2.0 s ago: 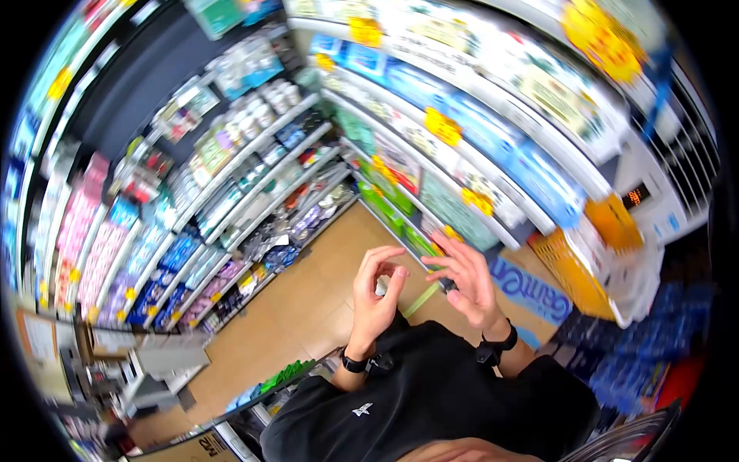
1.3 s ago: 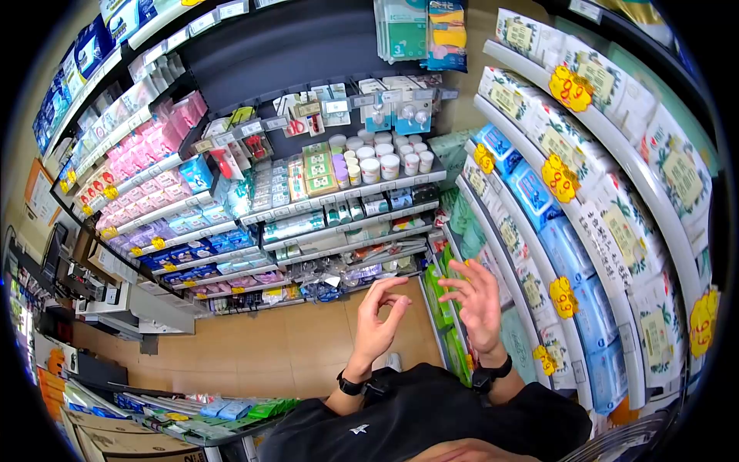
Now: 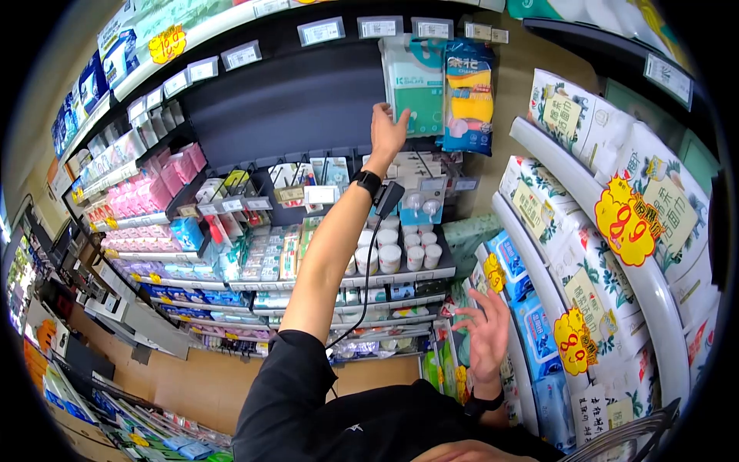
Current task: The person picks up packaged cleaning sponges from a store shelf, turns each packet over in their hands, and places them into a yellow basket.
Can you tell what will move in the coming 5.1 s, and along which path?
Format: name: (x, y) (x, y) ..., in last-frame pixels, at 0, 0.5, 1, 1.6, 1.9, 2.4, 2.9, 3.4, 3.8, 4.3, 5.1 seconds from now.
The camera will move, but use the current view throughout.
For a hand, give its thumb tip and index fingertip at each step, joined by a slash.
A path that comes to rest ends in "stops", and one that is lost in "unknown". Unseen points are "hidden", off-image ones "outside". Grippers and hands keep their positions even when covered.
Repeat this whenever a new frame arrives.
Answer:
green and white sponge packet: (416, 88) (419, 91) (421, 95) (414, 178) (388, 273) (367, 332) (375, 368) (390, 420) outside outside outside
left hand: (409, 112)/(385, 106) (401, 110)/(397, 111) (397, 109)/(397, 110) (383, 207)/(390, 205) (357, 309)/(366, 302) (331, 361)/(338, 345) (335, 391)/(341, 376) (344, 437)/(353, 422) outside outside outside/(276, 461)
right hand: (476, 337)/(493, 288) (460, 331)/(474, 288) (444, 339)/(455, 297) (445, 338)/(457, 301) (419, 347)/(436, 309) (398, 388)/(411, 364) (404, 423)/(419, 399) outside/(435, 446) outside outside outside

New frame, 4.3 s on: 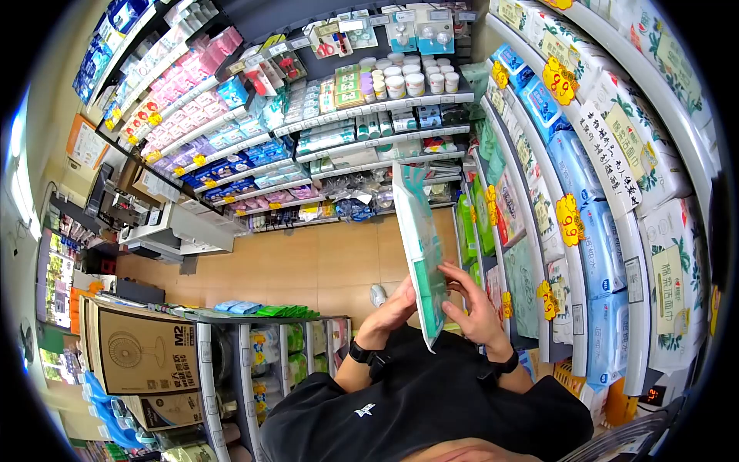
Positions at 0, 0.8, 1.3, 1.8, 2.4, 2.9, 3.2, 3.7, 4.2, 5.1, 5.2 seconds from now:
green and white sponge packet: (420, 245) (340, 201) (290, 174) (287, 166) (282, 165) (285, 171) (283, 176) (283, 174) (299, 172) (438, 281) (462, 320)
left hand: (410, 292)/(433, 259) (324, 229)/(327, 215) (284, 200)/(289, 190) (281, 193)/(285, 183) (278, 193)/(283, 184) (280, 192)/(284, 182) (291, 199)/(296, 183) (298, 201)/(303, 188) (293, 193)/(298, 188) (407, 264)/(423, 252) (429, 291)/(448, 280)
right hand: (445, 304)/(444, 268) (394, 232)/(393, 215) (342, 206)/(346, 188) (339, 199)/(339, 184) (327, 194)/(332, 177) (313, 204)/(329, 180) (303, 213)/(316, 187) (315, 202)/(313, 200) (333, 201)/(336, 196) (415, 326)/(430, 314) (437, 351)/(452, 339)

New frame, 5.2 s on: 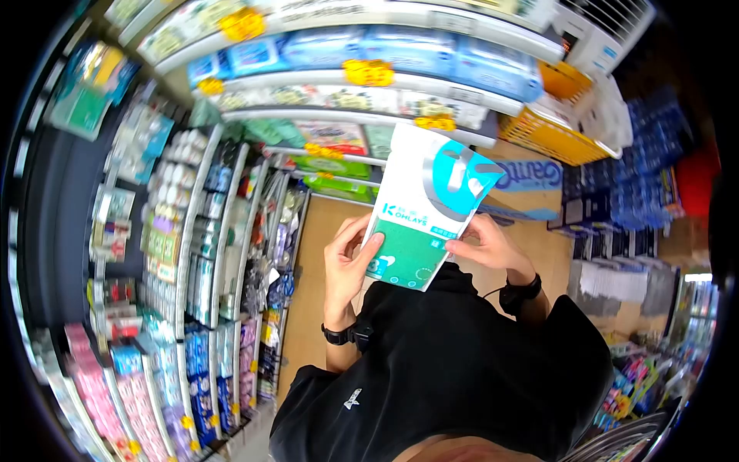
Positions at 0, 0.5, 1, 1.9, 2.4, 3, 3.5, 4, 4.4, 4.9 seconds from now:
green and white sponge packet: (424, 209) (586, 182) (586, 93) (549, 94) (557, 93) (557, 93) hidden hidden hidden hidden
left hand: (381, 238)/(376, 214) (537, 188)/(532, 162) (554, 164)/(552, 160) (537, 150)/(542, 152) (538, 149)/(544, 151) (505, 164)/(500, 142) (367, 277)/(358, 236) (244, 332)/(242, 296) (208, 293)/(209, 269) (121, 192)/(122, 180)
right hand: (448, 246)/(441, 227) (584, 208)/(576, 199) (584, 101)/(573, 96) (548, 95)/(541, 101) (555, 94)/(545, 98) (553, 156)/(534, 139) (443, 215)/(398, 196) (290, 267)/(253, 246) (255, 241)/(231, 220) (210, 178)/(192, 168)

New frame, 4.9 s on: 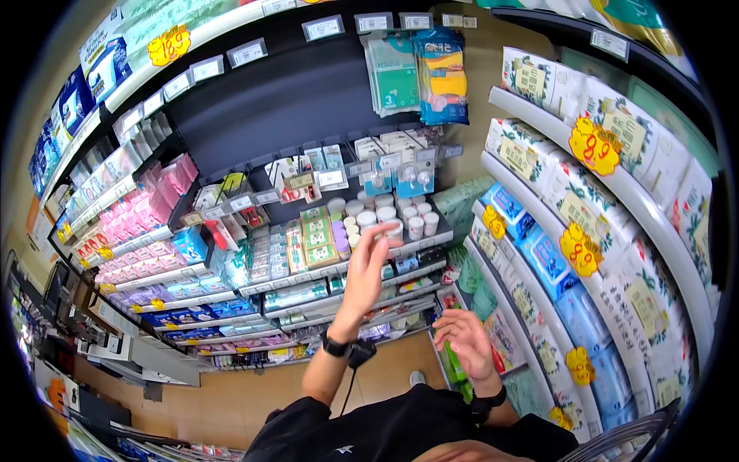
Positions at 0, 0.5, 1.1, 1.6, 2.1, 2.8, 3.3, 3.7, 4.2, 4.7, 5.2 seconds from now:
green and white sponge packet: (396, 76) (395, 74) (393, 76) (393, 77) (391, 78) (402, 81) (416, 84) (415, 151) (432, 219) (410, 255) (393, 300)
left hand: (385, 240)/(393, 227) (395, 102)/(382, 101) (394, 103)/(373, 99) (387, 93)/(381, 98) (384, 88)/(381, 92) (395, 96)/(390, 100) (400, 102)/(404, 106) (400, 181)/(402, 180) (419, 260)/(415, 251) (383, 283)/(380, 273) (360, 330)/(360, 318)
right hand: (453, 343)/(448, 310) (472, 281)/(464, 254) (472, 263)/(463, 241) (466, 267)/(455, 247) (460, 265)/(449, 246) (461, 263)/(449, 247) (461, 263)/(449, 248) (471, 249)/(461, 230) (461, 246)/(464, 224) (442, 286)/(446, 259) (421, 335)/(432, 301)

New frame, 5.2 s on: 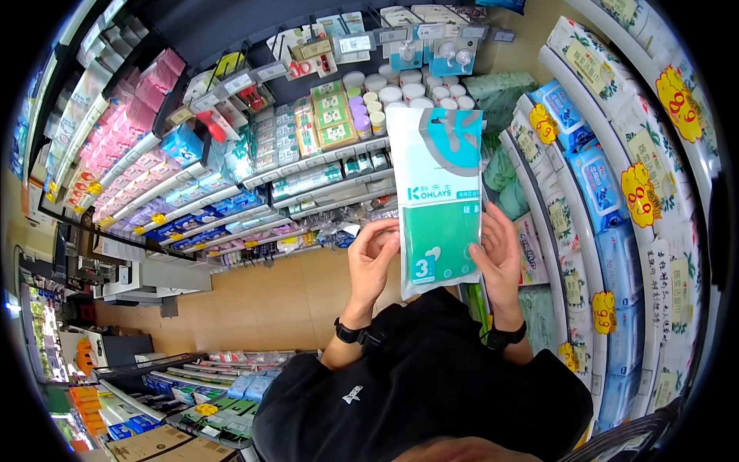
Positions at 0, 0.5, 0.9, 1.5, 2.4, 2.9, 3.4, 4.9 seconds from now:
green and white sponge packet: (439, 199) (432, 247) (447, 233) (442, 238) (440, 243) (435, 249) (429, 265) (461, 293)
left hand: (397, 236)/(397, 219) (420, 280)/(427, 243) (427, 262)/(416, 235) (406, 266)/(404, 246) (400, 268)/(402, 249) (401, 273)/(401, 254) (412, 285)/(404, 257) (431, 298)/(431, 275)
right hand: (470, 248)/(485, 207) (441, 287)/(444, 245) (483, 265)/(481, 235) (478, 267)/(484, 244) (473, 273)/(480, 250) (469, 275)/(478, 252) (454, 284)/(459, 262) (489, 313)/(484, 303)

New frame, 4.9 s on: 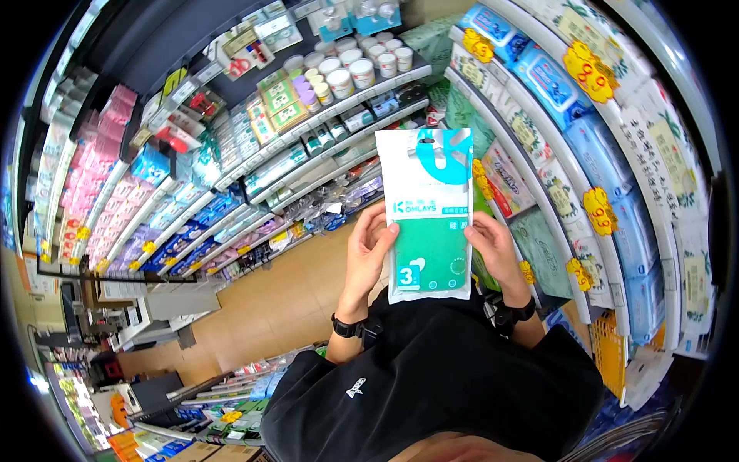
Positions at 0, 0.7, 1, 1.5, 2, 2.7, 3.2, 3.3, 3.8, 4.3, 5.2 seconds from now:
green and white sponge packet: (428, 215) (544, 306) (583, 363) (624, 384) (640, 343) (627, 341) (626, 338) (626, 337) (625, 333) (628, 341) (627, 344)
left hand: (397, 226)/(391, 205) (500, 310)/(508, 279) (557, 358)/(569, 334) (590, 382)/(592, 373) (581, 398)/(586, 387) (579, 392)/(584, 383) stops
right hand: (466, 230)/(458, 223) (545, 344)/(547, 323) (569, 396)/(579, 375) (621, 410)/(623, 398) (642, 355)/(637, 348) (626, 354)/(629, 342) (620, 353)/(629, 338) (620, 352)/(629, 336) (618, 347)/(633, 331) (618, 344)/(629, 323) (625, 334)/(627, 325)

